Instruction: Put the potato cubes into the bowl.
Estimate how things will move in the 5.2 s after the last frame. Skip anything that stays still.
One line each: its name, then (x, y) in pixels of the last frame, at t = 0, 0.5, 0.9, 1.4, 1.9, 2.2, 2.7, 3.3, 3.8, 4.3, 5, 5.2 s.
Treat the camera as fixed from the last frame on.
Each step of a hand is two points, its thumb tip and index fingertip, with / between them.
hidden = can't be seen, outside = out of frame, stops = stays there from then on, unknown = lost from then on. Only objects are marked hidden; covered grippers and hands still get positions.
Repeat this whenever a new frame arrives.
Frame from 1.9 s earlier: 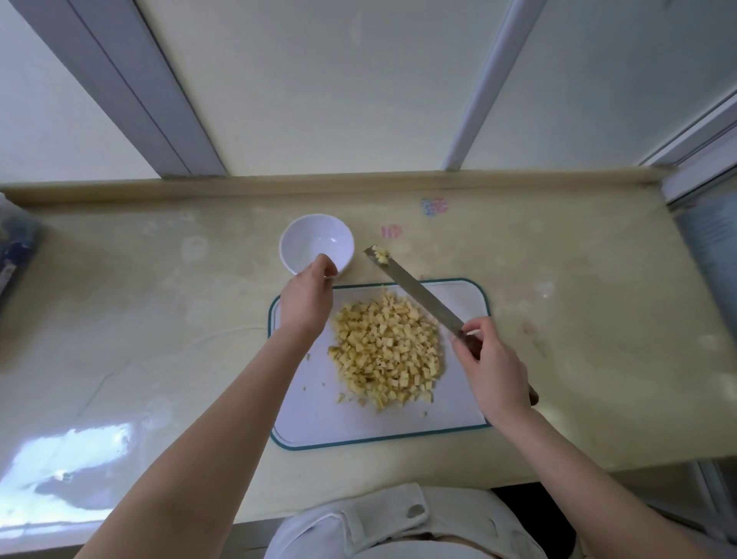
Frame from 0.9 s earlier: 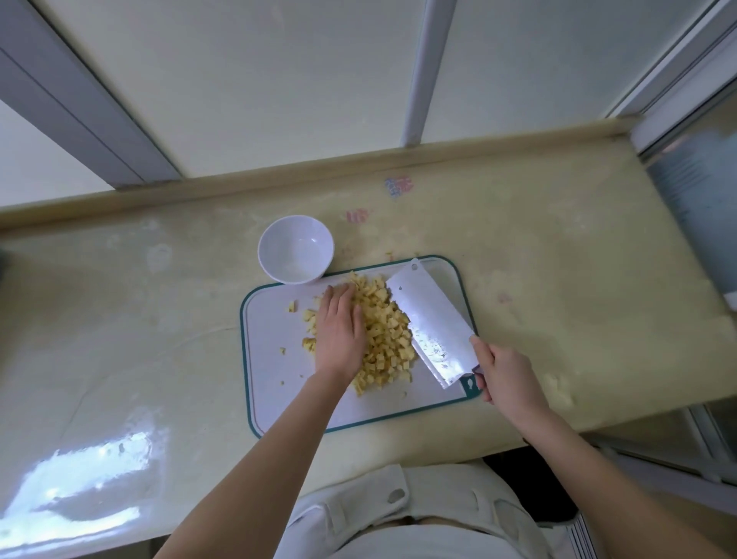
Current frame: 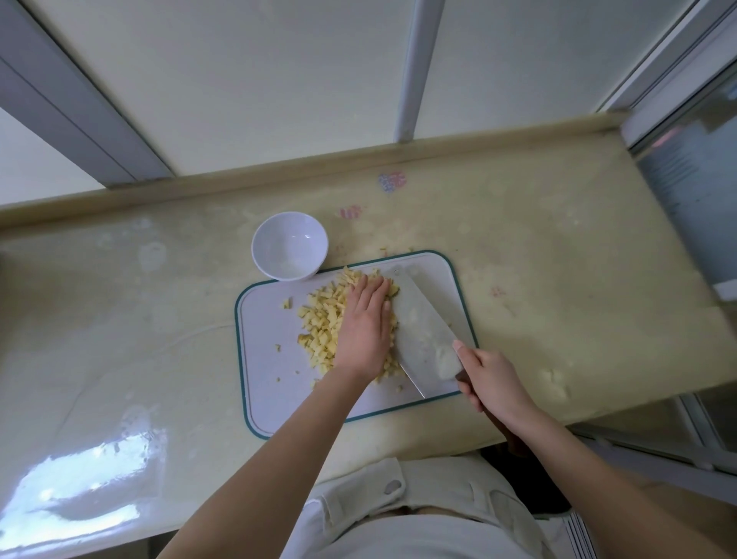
cleaver with brown handle: (424, 332) (408, 322) (365, 276) (342, 260) (351, 255) (355, 256) (383, 261) (456, 323) (422, 342) (413, 342) (408, 333) (387, 312)
yellow potato cubes: (352, 326) (351, 323) (335, 250) (308, 231) (356, 333) (356, 333) (356, 333) (356, 333) (353, 328) (348, 327) (354, 322) (347, 294)
left hand: (383, 297)/(384, 275) (369, 287)/(369, 265) (344, 247)/(331, 224) (296, 232)/(299, 223) (331, 250)/(320, 217) (314, 246)/(306, 217) (311, 253)/(304, 233) (329, 319)/(309, 296) (358, 314)/(341, 290) (373, 306)/(360, 282) (361, 296)/(353, 267) (339, 273)/(331, 246)
right hand: (454, 341)/(465, 380) (436, 330)/(449, 368) (393, 276)/(398, 309) (377, 259)/(381, 289) (385, 255)/(393, 284) (393, 258)/(403, 286) (427, 272)/(432, 306) (500, 329)/(509, 374) (459, 349)/(475, 389) (437, 352)/(450, 382) (434, 342)/(448, 378) (412, 317)/(427, 353)

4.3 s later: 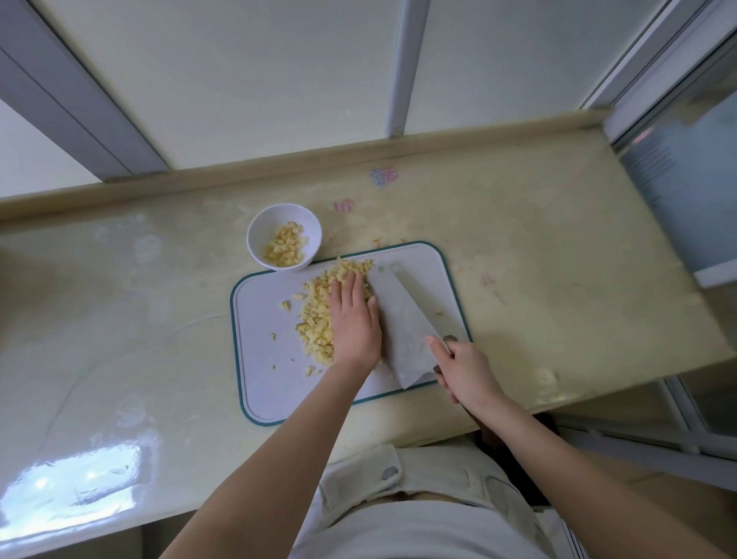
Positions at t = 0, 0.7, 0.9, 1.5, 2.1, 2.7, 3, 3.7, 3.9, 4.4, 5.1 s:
cleaver with brown handle: (405, 327) (401, 318) (379, 297) (336, 248) (342, 249) (376, 258) (431, 287) (402, 291) (401, 292) (404, 299) (362, 260)
yellow potato cubes: (342, 313) (347, 308) (340, 279) (297, 222) (350, 318) (350, 318) (350, 318) (350, 318) (357, 313) (358, 307) (329, 230)
left hand: (366, 294)/(353, 271) (354, 283)/(346, 256) (333, 261)/(325, 236) (289, 237)/(287, 207) (307, 246)/(290, 223) (308, 266)/(311, 250) (299, 305)/(289, 285) (339, 273)/(338, 254) (345, 277)/(346, 260) (370, 280)/(371, 262) (325, 232)/(327, 217)
right hand: (429, 336)/(441, 366) (425, 326)/(439, 360) (404, 301)/(418, 335) (365, 253)/(369, 281) (377, 254)/(388, 281) (417, 274)/(430, 307) (465, 303)/(480, 341) (432, 303)/(446, 332) (431, 305)/(448, 331) (428, 309)/(451, 331) (382, 269)/(398, 297)

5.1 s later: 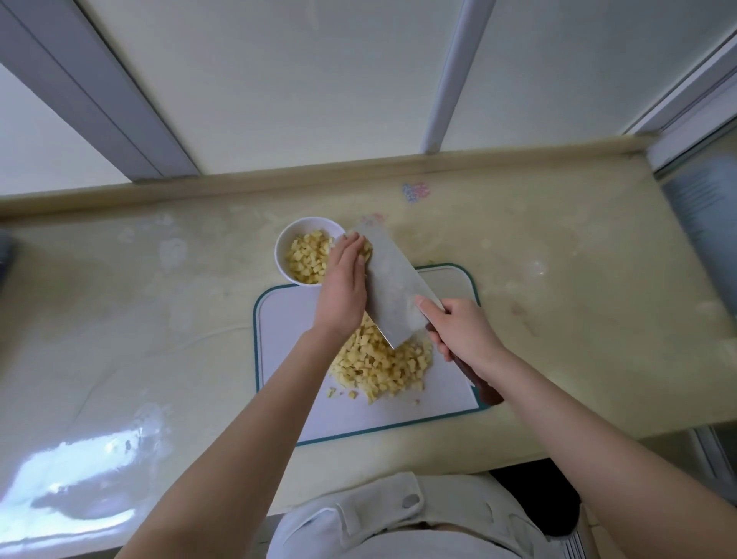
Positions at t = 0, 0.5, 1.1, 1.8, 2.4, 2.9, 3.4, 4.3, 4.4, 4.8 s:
cleaver with brown handle: (395, 286) (362, 258) (371, 260) (405, 273) (475, 363) (455, 377) (436, 358) (429, 335) (422, 325) (376, 277)
yellow potato cubes: (363, 252) (329, 235) (379, 348) (379, 348) (379, 348) (387, 346) (388, 341) (394, 307) (389, 294) (339, 247)
left hand: (357, 252)/(358, 235) (320, 239)/(322, 221) (352, 261)/(327, 229) (333, 262)/(331, 240) (332, 342)/(320, 319) (358, 344)/(343, 318) (380, 326)/(371, 301) (381, 298)/(381, 267) (374, 286)/(373, 256) (329, 247)/(324, 224)
right hand: (415, 296)/(431, 327) (387, 272)/(398, 302) (402, 277)/(411, 306) (442, 297)/(456, 331) (516, 378)/(532, 425) (489, 393)/(507, 435) (459, 372)/(484, 406) (452, 349)/(480, 388) (443, 336)/(470, 375) (397, 282)/(416, 319)

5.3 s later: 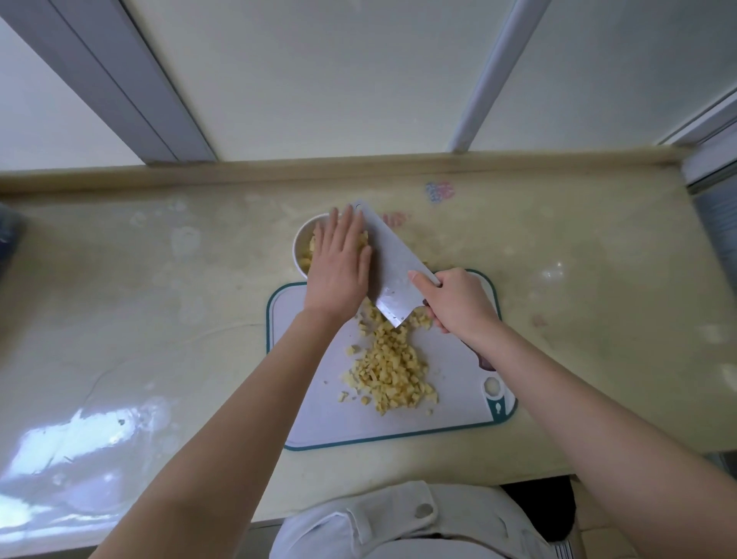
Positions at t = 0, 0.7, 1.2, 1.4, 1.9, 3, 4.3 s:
cleaver with brown handle: (394, 266) (413, 264) (422, 270) (423, 276) (430, 281) (444, 331) (451, 345)
yellow potato cubes: (389, 367) (389, 367) (389, 367) (389, 367) (389, 367) (398, 360) (413, 340)
left hand: (362, 242)/(353, 208) (354, 243)/(343, 209) (367, 260)/(355, 229) (365, 257)/(357, 222) (353, 257)/(351, 231) (384, 320)/(386, 297) (410, 306)/(399, 277)
right hand: (413, 269)/(433, 305) (447, 276)/(464, 309) (456, 283)/(468, 319) (458, 287)/(472, 324) (475, 298)/(492, 338) (478, 352)/(501, 382) (472, 363)/(494, 397)

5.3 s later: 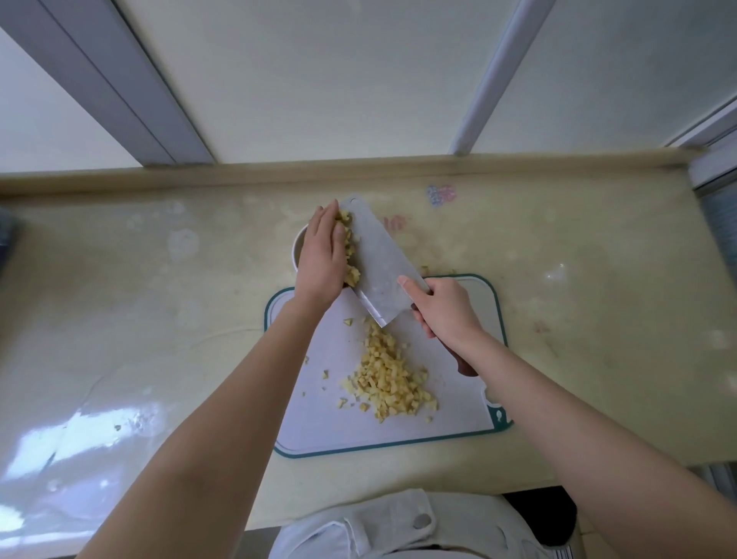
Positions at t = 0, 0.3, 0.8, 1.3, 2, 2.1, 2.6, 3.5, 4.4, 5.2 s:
cleaver with brown handle: (379, 262) (381, 261) (381, 247) (374, 242) (371, 238) (377, 234) (396, 241) (436, 257) (419, 335) (491, 401)
yellow potato cubes: (348, 249) (347, 244) (347, 233) (388, 374) stops
left hand: (336, 224)/(332, 203) (353, 228)/(348, 205) (358, 222)/(355, 210) (354, 231)/(357, 212) (364, 263)/(349, 226) (360, 262)/(345, 227) (367, 234)/(363, 197) (363, 271)/(365, 250) (324, 341)/(304, 311) (361, 379)/(349, 344)
right hand: (403, 277)/(424, 310) (404, 275)/(427, 308) (403, 266)/(422, 301) (397, 261)/(416, 296) (401, 257)/(415, 292) (406, 256)/(420, 291) (422, 267)/(444, 301) (469, 292)/(478, 330) (466, 380)/(476, 391) (524, 431)/(532, 480)

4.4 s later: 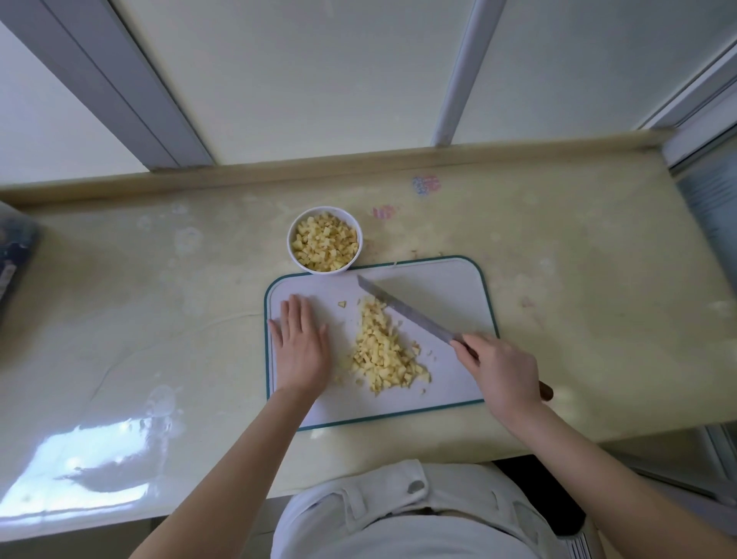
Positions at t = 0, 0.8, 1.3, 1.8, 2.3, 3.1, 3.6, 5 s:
cleaver with brown handle: (409, 312) (481, 372) (424, 367) (430, 355) (424, 312) (369, 239) (368, 237) (376, 224)
yellow potato cubes: (382, 349) (382, 349) (386, 343) (396, 330) (392, 282) (338, 216) (337, 214) (372, 345)
left hand: (320, 321)/(301, 296) (355, 353)/(344, 324) (374, 336)/(361, 311) (386, 318)/(379, 293) (380, 271)/(376, 247) (336, 206)/(331, 191) (349, 209)/(344, 193) (339, 220)/(337, 230)
right hand: (455, 352)/(465, 361) (513, 398)/(523, 444) (446, 396)/(459, 435) (450, 381)/(465, 418) (441, 338)/(458, 377) (388, 259)/(399, 295) (386, 258)/(397, 294) (404, 248)/(415, 282)

